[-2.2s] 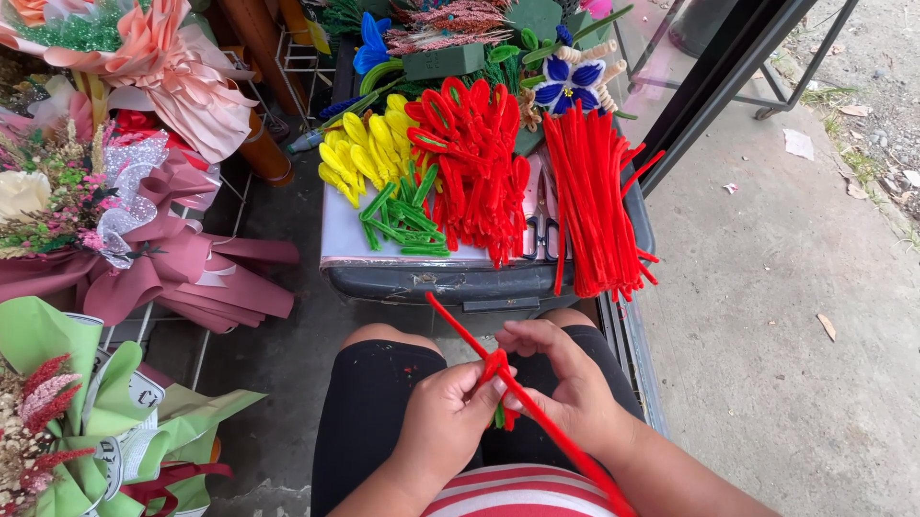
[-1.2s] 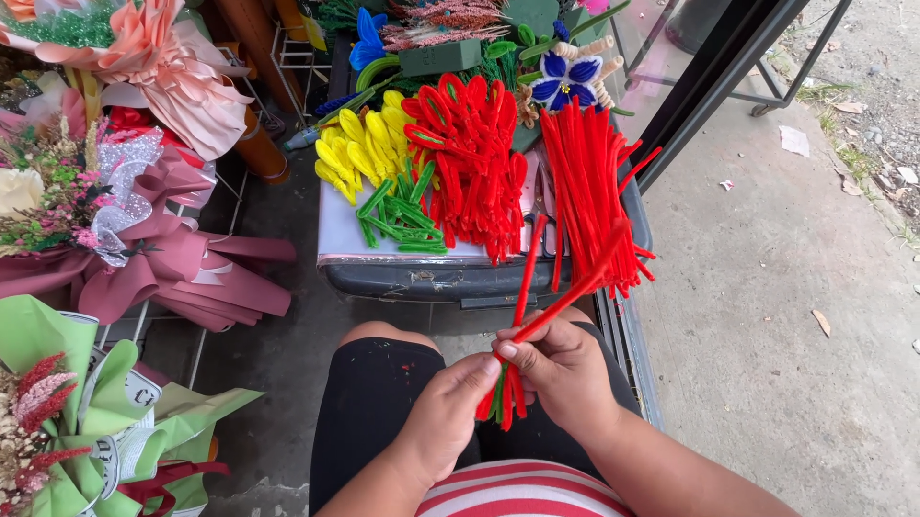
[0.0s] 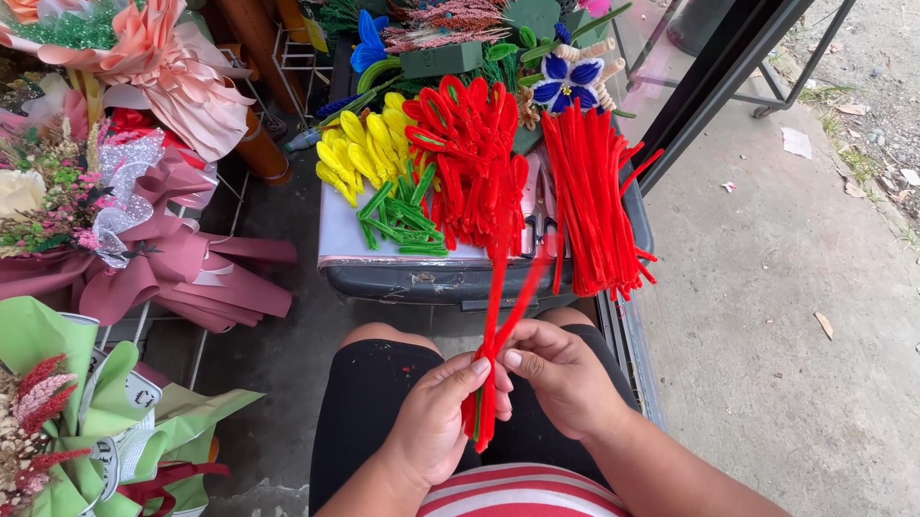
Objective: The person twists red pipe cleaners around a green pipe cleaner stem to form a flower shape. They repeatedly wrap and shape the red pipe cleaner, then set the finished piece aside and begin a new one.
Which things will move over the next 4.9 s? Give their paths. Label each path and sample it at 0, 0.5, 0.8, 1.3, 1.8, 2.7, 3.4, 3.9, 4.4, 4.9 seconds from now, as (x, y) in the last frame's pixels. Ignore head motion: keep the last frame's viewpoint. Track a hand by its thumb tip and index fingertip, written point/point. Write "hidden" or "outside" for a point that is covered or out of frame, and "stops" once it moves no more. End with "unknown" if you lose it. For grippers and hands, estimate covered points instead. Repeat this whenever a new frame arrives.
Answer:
red pipe cleaner petal with green center: (484, 381) (500, 395) (498, 361) (489, 409) (506, 446) (494, 371) (481, 354) (488, 350) (485, 359) (487, 357)
left hand: (484, 360)/(507, 383) (507, 379)/(519, 412) (494, 376)/(485, 386) (496, 389)/(506, 424) (522, 428)/(524, 464) (491, 362)/(507, 367) (473, 337)/(493, 327) (480, 343)/(491, 340) (477, 342)/(480, 355) (484, 348)/(481, 337)
right hand: (506, 355)/(489, 353) (508, 367)/(506, 366) (498, 352)/(505, 356) (525, 381)/(515, 357) (542, 419)/(523, 414) (512, 362)/(516, 362) (491, 352)/(487, 357) (493, 356)/(479, 359) (488, 363)/(467, 373) (490, 357)/(473, 366)

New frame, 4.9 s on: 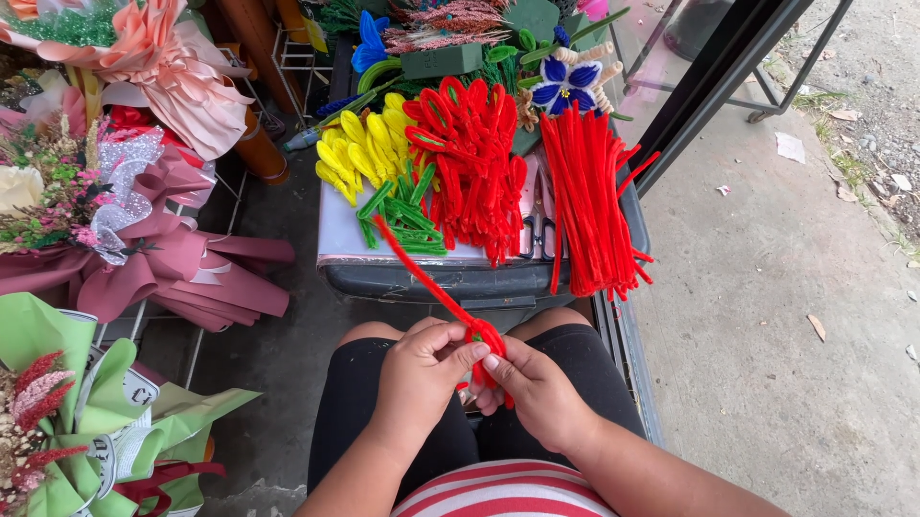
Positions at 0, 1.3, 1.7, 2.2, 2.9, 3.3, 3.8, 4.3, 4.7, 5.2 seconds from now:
red pipe cleaner petal with green center: (486, 356) (488, 356) (494, 357) (477, 343) (470, 345) (462, 338) (467, 339) (467, 341) (489, 365) (483, 362)
left hand: (483, 347)/(480, 336) (477, 349)/(476, 350) (482, 345)/(481, 349) (477, 336)/(481, 333) (485, 339)/(487, 339) (478, 327)/(478, 336) (491, 339)/(492, 334) (482, 338)/(487, 332) (491, 370)/(475, 380) (486, 359)/(495, 374)
right hand: (488, 356)/(471, 365) (491, 359)/(483, 379) (488, 361)/(474, 375) (479, 370)/(475, 385) (484, 375)/(501, 368) (490, 357)/(498, 343) (497, 352)/(507, 348) (501, 350)/(515, 367) (499, 369)/(509, 370) (560, 308)/(574, 238)

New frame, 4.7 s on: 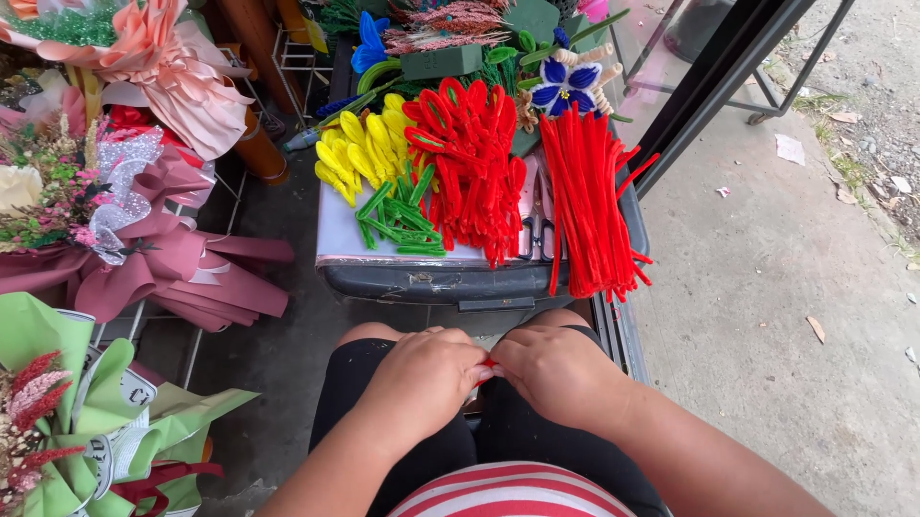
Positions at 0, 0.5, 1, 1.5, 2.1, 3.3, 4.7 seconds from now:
red pipe cleaner petal with green center: (487, 365) (482, 362) (486, 379) (496, 379) (504, 360) (503, 432) (502, 409)
left hand: (490, 370)/(474, 380) (485, 359)/(494, 374) (494, 363)/(503, 381) (503, 381)/(502, 403) (498, 365)/(489, 373) (525, 413)/(527, 441) (514, 396)/(502, 421)
right hand: (498, 369)/(507, 370) (559, 308)/(573, 238) (507, 353)/(503, 345) (495, 358)/(501, 337) (506, 359)/(503, 356) (531, 415)/(524, 393) (530, 387)/(513, 369)

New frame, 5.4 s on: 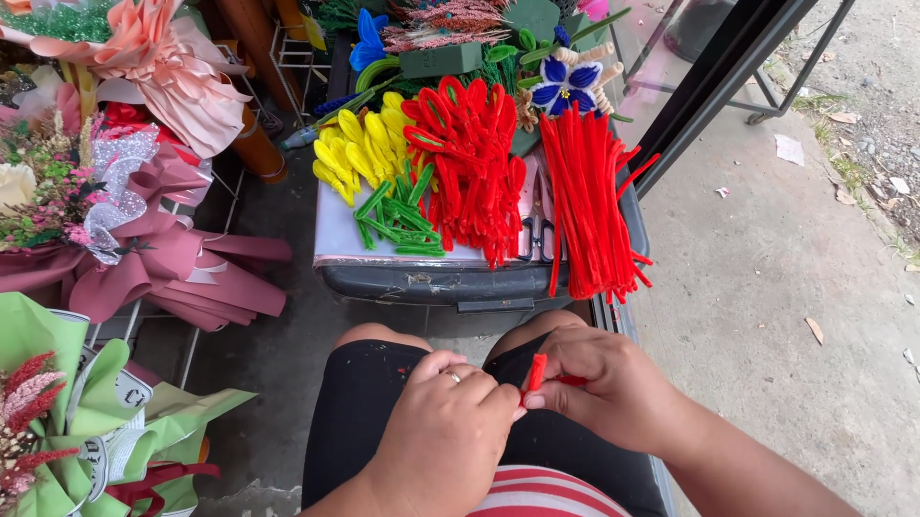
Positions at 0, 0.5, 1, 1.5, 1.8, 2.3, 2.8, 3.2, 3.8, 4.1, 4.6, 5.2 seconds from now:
red pipe cleaner petal with green center: (533, 385) (510, 439) (505, 441) (504, 443) (509, 455) (527, 389) (519, 393) (495, 428) (529, 413) (533, 396) (526, 393) (504, 327)
left hand: (519, 402)/(501, 418) (527, 421)/(534, 448) (524, 428)/(528, 455) (523, 424)/(528, 456) (530, 434)/(527, 475) (503, 402)/(507, 406) (513, 408)/(496, 414) (512, 409)/(518, 440) (519, 422)/(496, 433) (501, 399)/(503, 400) (494, 393)/(495, 396) (475, 355)/(465, 317)
right hand: (521, 400)/(532, 397) (534, 420)/(519, 382) (570, 407)/(528, 378) (586, 412)/(540, 375) (556, 432)/(522, 405) (523, 381)/(536, 392) (532, 393)/(526, 370) (552, 401)/(521, 385) (535, 421)/(536, 405) (538, 405)/(537, 391) (524, 401)/(523, 393) (538, 353)/(541, 351)

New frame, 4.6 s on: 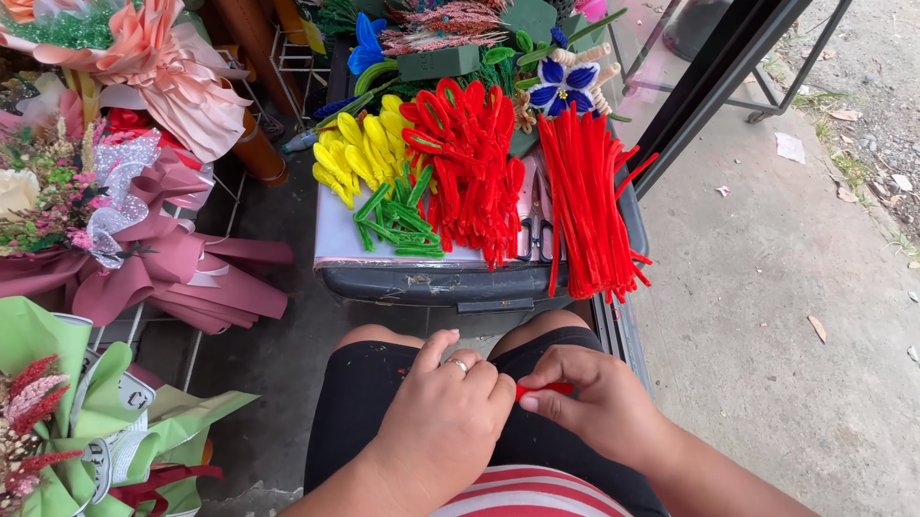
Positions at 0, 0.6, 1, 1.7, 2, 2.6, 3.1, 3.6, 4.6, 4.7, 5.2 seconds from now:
red pipe cleaner petal with green center: (526, 392) (504, 326) (496, 359) (507, 355) (505, 356) (510, 358) (522, 359) (517, 351) (492, 338) (480, 331) (480, 330)
left hand: (494, 392)/(495, 395) (475, 354)/(464, 316) (505, 371)/(520, 381) (507, 374)/(509, 403) (503, 371)/(508, 399) (520, 385)/(518, 402) (515, 383)/(537, 400) (496, 365)/(516, 382) (502, 363)/(508, 357) (492, 358)/(499, 348) (482, 351)/(488, 353)
right hand: (524, 400)/(524, 392) (538, 352)/(541, 350) (536, 350)/(525, 337) (510, 362)/(513, 352) (506, 359)/(509, 358) (518, 346)/(521, 349) (511, 342)/(509, 338) (516, 336)/(517, 326) (541, 330)/(507, 296) (511, 363)/(487, 339) (488, 364)/(479, 380)

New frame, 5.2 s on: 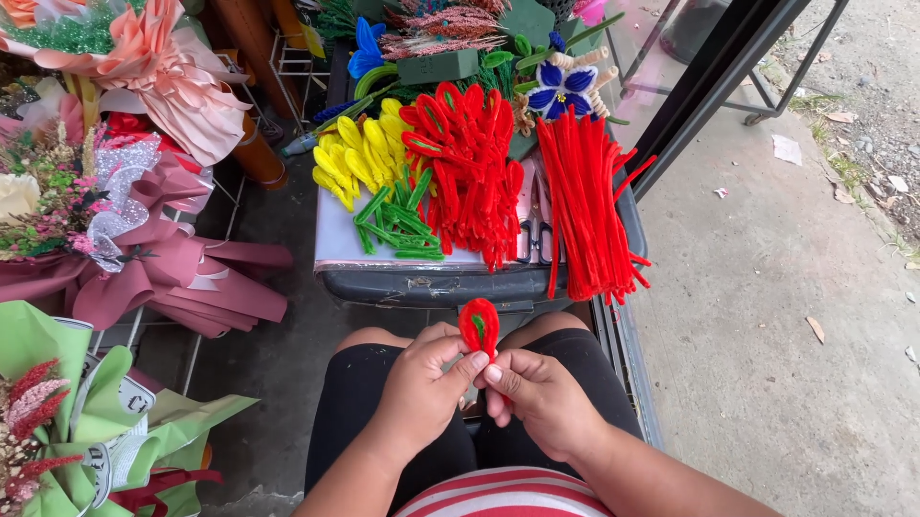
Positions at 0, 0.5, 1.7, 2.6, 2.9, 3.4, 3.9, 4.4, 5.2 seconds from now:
red pipe cleaner petal with green center: (480, 333) (482, 179) (423, 99) stops
folded green pipe cleaner: hidden hidden hidden (425, 330) (425, 340) (418, 355) (432, 366) (471, 357) (476, 372)
short folded red pipe cleaner: hidden hidden hidden hidden hidden hidden (520, 232) (471, 315) (498, 354)
left hand: (483, 355)/(489, 357) (439, 373)/(441, 363) (450, 387)/(453, 377) (422, 323)/(427, 314) (419, 327)/(428, 320) (407, 334)/(421, 335) (429, 343)/(441, 343) (477, 339)/(483, 327) (484, 357)/(485, 353)
right hand: (489, 368)/(480, 383) (494, 207)/(490, 222) (422, 301)/(421, 265) (437, 346)/(435, 334) (443, 342)/(446, 345) (513, 258)/(516, 242) (522, 250)/(520, 246) (481, 346)/(494, 318) (502, 331)/(505, 319)

